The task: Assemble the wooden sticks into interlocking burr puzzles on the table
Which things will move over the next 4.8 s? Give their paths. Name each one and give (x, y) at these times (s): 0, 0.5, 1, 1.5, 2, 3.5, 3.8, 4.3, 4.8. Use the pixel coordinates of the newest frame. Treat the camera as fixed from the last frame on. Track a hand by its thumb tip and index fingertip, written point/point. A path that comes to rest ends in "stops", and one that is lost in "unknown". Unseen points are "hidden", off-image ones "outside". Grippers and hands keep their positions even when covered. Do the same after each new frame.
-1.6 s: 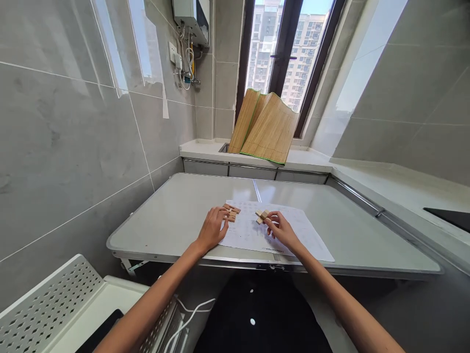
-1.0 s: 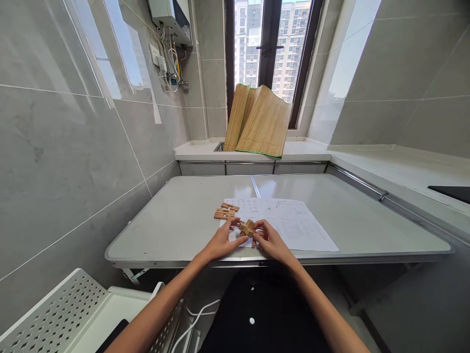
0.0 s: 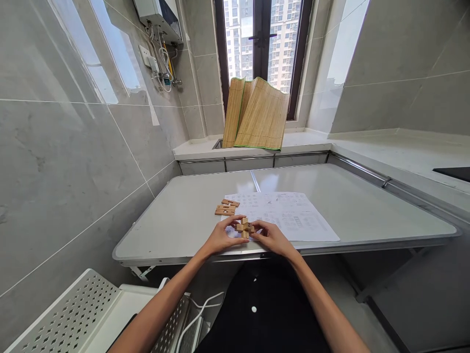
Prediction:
left hand: (248, 242)/(246, 217) (249, 244)/(247, 219) (250, 241)/(245, 226) (247, 233)/(244, 222) (245, 229)/(245, 223) (244, 226)/(244, 216) (244, 227)/(244, 216) (245, 231)/(245, 217) (246, 231)/(241, 216)
right hand: (250, 234)/(248, 228) (252, 232)/(248, 229) (251, 233)/(249, 228) (250, 235)/(249, 217) (244, 238)/(243, 220) (247, 229)/(248, 223) (249, 227)/(249, 222) (252, 225)/(250, 220) (261, 215)/(259, 217)

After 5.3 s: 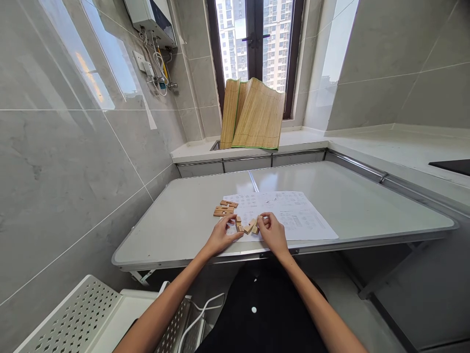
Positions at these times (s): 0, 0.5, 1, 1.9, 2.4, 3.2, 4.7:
light wooden block burr puzzle: (247, 227) (248, 226) (242, 230) (232, 226) (218, 221) (219, 226) hidden
left hand: (243, 233)/(239, 217) (245, 237)/(243, 219) (247, 241)/(242, 218) (240, 231)/(234, 217) (227, 221)/(217, 213) (214, 215)/(213, 214) (236, 210)/(232, 204)
right hand: (259, 216)/(260, 219) (257, 220)/(257, 218) (249, 227)/(244, 222) (251, 227)/(245, 224) (250, 228)/(246, 229) (289, 218)/(286, 220) (290, 217)/(286, 219)

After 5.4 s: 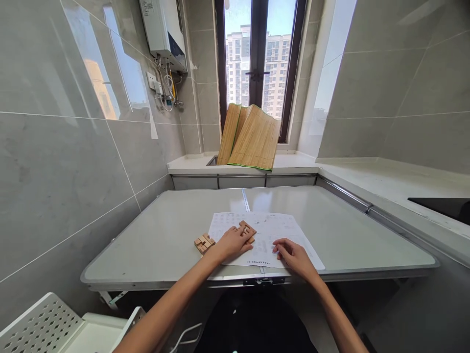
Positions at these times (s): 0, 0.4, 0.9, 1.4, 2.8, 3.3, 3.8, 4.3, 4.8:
flat notched brown wooden stick: hidden (251, 246) (248, 242) (248, 244) (246, 249) (246, 248) (241, 248) (239, 242) (238, 237)
flat notched brown wooden stick: (246, 235) (258, 242) (257, 242) (259, 241) (251, 243) (251, 242) (249, 241) (247, 238) (248, 233)
flat notched brown wooden stick: (248, 228) (259, 233) (257, 231) (256, 232) (251, 232) (251, 234) (245, 235) stops
left hand: (254, 247)/(257, 234) (260, 257)/(255, 234) (256, 249)/(250, 228) (256, 252)/(251, 231) (257, 255)/(251, 231) (257, 256)/(250, 231) (249, 254)/(243, 232) (236, 251)/(235, 242) (237, 241)/(236, 247)
right hand: (277, 245)/(274, 247) (275, 244)/(273, 245) (263, 233)/(264, 230) (264, 233)/(264, 231) (264, 229)/(260, 232) (265, 233)/(264, 235) (256, 236)/(256, 238) (252, 242)/(248, 233) (252, 236)/(249, 234)

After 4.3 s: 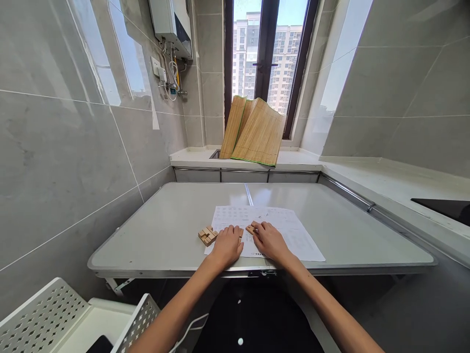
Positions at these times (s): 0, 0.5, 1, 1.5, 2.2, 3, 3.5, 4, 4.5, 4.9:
left hand: (241, 243)/(240, 235) (242, 233)/(241, 238) (249, 235)/(249, 242) stops

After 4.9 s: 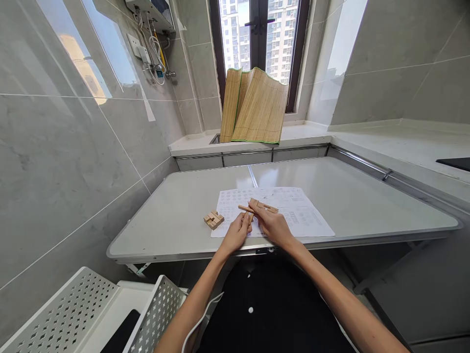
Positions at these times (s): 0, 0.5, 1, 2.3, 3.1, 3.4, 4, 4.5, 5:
flat notched brown wooden stick: (250, 213) (250, 214) (251, 216) (249, 218) (244, 213) (245, 213) (244, 213) (242, 212) (239, 212)
flat notched brown wooden stick: (269, 208) (269, 208) (269, 208) (269, 208) (265, 207) (264, 206) (269, 203) (261, 206) (253, 206)
left hand: (250, 215)/(249, 225) (251, 216)/(251, 226) (254, 218)/(254, 226) (249, 215)/(250, 224) (243, 211)/(248, 219) (244, 211)/(249, 219) (243, 211)/(248, 219) (241, 209)/(246, 217) (239, 210)/(242, 218)
right hand: (261, 216)/(249, 203) (261, 217)/(250, 202) (261, 216)/(251, 201) (255, 217)/(248, 207) (268, 212)/(269, 207) (268, 209)/(267, 209) (269, 204)/(269, 203) (263, 207)/(259, 205) (260, 208)/(253, 207)

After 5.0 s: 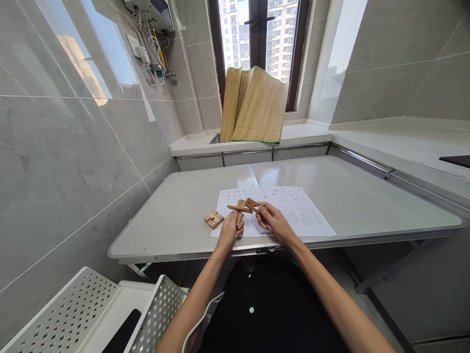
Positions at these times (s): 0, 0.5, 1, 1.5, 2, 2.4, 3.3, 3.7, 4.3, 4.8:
flat notched brown wooden stick: (239, 212) (238, 214) (239, 215) (246, 210) (246, 210) (246, 209) (247, 207) (262, 194) (294, 187) (291, 185)
flat notched brown wooden stick: (239, 209) (237, 209) (240, 210) (249, 204) (249, 204) (250, 204) (248, 206) (262, 193) (294, 185) (291, 184)
flat notched brown wooden stick: (253, 206) (246, 210) (244, 211) (249, 203) (248, 203) (248, 203) (247, 205) (262, 195) (294, 188) (291, 186)
right hand: (260, 207)/(254, 207) (252, 211)/(244, 208) (250, 214)/(245, 211) (255, 207)/(252, 206) (254, 208)/(253, 210) (254, 210)/(255, 211) (249, 214)/(247, 220) (263, 198)/(262, 207) (289, 186)/(295, 193) (281, 207)/(282, 210)

